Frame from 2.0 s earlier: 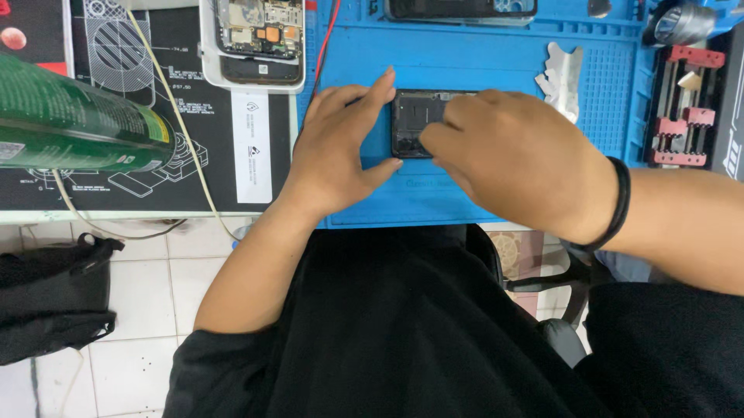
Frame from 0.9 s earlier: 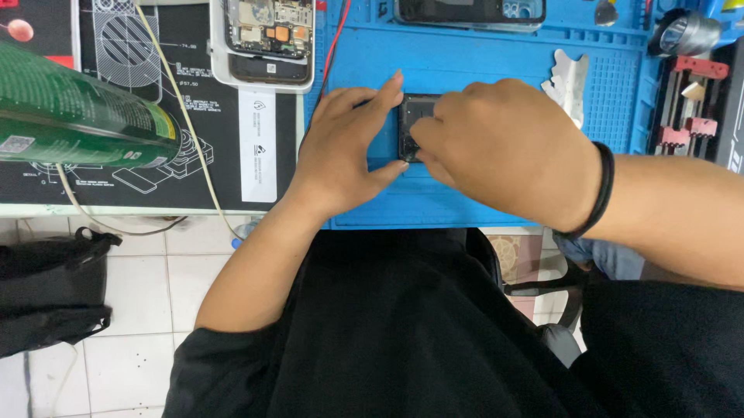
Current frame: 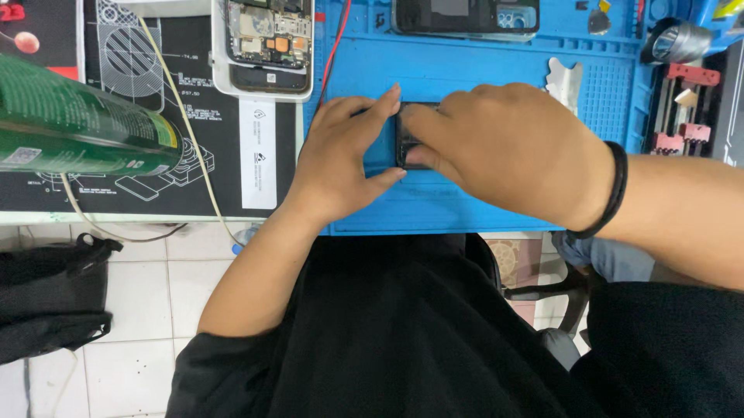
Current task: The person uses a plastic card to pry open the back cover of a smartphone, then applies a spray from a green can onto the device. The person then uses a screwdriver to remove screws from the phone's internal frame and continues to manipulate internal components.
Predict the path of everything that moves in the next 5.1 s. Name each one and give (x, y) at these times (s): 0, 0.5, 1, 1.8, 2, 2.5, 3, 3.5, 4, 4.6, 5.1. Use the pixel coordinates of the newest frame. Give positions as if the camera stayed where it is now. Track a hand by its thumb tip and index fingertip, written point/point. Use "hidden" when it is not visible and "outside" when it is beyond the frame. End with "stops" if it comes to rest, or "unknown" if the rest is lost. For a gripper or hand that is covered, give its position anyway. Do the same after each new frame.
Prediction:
small precision screwdriver: hidden hidden hidden (465, 134) (462, 139) (474, 69) (492, 69) (600, 117) (592, 112) (566, 110) (572, 108)
left hand: (398, 174)/(397, 87) (399, 177)/(401, 106) (401, 174)/(403, 107) (404, 150)/(401, 134) (408, 152)/(411, 131) (416, 187)/(398, 85) (412, 181)/(406, 103) (412, 180)/(407, 103) (408, 182)/(403, 106) stops
right hand: (439, 156)/(410, 127) (436, 170)/(405, 137) (439, 173)/(411, 148) (480, 122)/(480, 138) (471, 122)/(476, 145) (485, 77)/(486, 60) (512, 83)/(510, 68) (613, 116)/(622, 115) (606, 109)/(619, 109) (572, 108)/(574, 87) (575, 117)/(577, 75)

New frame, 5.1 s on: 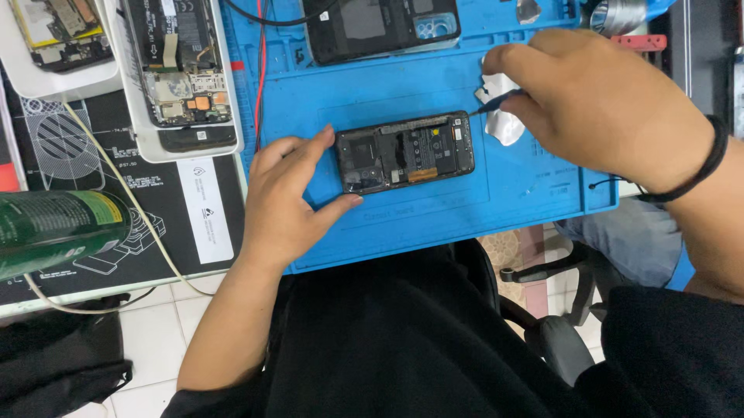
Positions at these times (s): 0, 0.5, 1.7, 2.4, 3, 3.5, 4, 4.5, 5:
small precision screwdriver: (502, 100) (503, 100) (528, 141) (471, 170) (522, 111) (502, 110) (472, 116) (493, 98) (502, 113)
left hand: (356, 203)/(329, 131) (356, 203)/(329, 131) (361, 178)/(345, 123) (392, 172)/(379, 94) (300, 174)/(292, 160) (349, 201)/(315, 143) (348, 198)/(315, 144) (349, 198)/(319, 149) (347, 196)/(324, 155)
right hand: (508, 108)/(499, 64) (507, 106)/(501, 65) (539, 143)/(541, 133) (481, 179)/(493, 162) (528, 110)/(541, 100) (504, 110)/(519, 100) (480, 112)/(513, 99) (489, 113)/(480, 73) (508, 123)/(508, 96)

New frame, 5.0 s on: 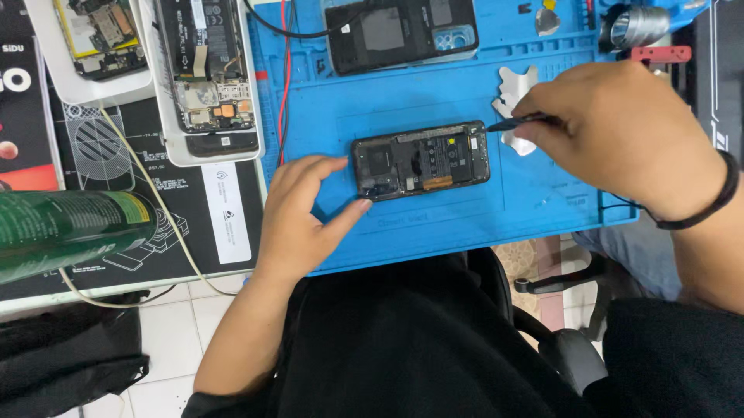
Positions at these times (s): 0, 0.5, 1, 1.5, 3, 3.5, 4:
small precision screwdriver: (516, 122) (513, 146) (503, 157) (545, 113) (528, 126) (536, 126) (529, 129)
left hand: (363, 201)/(341, 162) (434, 168)/(432, 107) (451, 167)/(463, 108) (415, 194)/(429, 97) (429, 175)/(421, 101) (416, 195)/(417, 104) (419, 193)/(415, 106)
right hand: (522, 131)/(521, 105) (535, 139)/(532, 140) (521, 139)/(518, 160) (549, 106)/(568, 104) (524, 118)/(540, 124) (542, 120)/(564, 115) (532, 124)/(559, 120)

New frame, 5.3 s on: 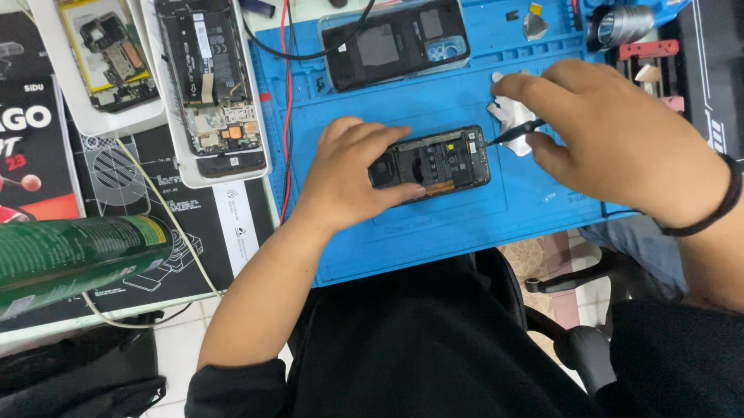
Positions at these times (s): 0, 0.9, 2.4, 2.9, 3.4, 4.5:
small precision screwdriver: (520, 131) (532, 136) (511, 155) (506, 157) (505, 156) (513, 155)
left hand: (418, 194)/(404, 130) (419, 172)/(408, 137) (416, 188)/(403, 145) (413, 188)/(402, 145) (413, 188)/(401, 145) (297, 106)/(350, 102)
right hand: (529, 135)/(514, 81) (543, 126)/(546, 140) (514, 156)/(554, 149) (512, 162)/(533, 149) (506, 158)/(535, 147) (524, 168)/(511, 125)

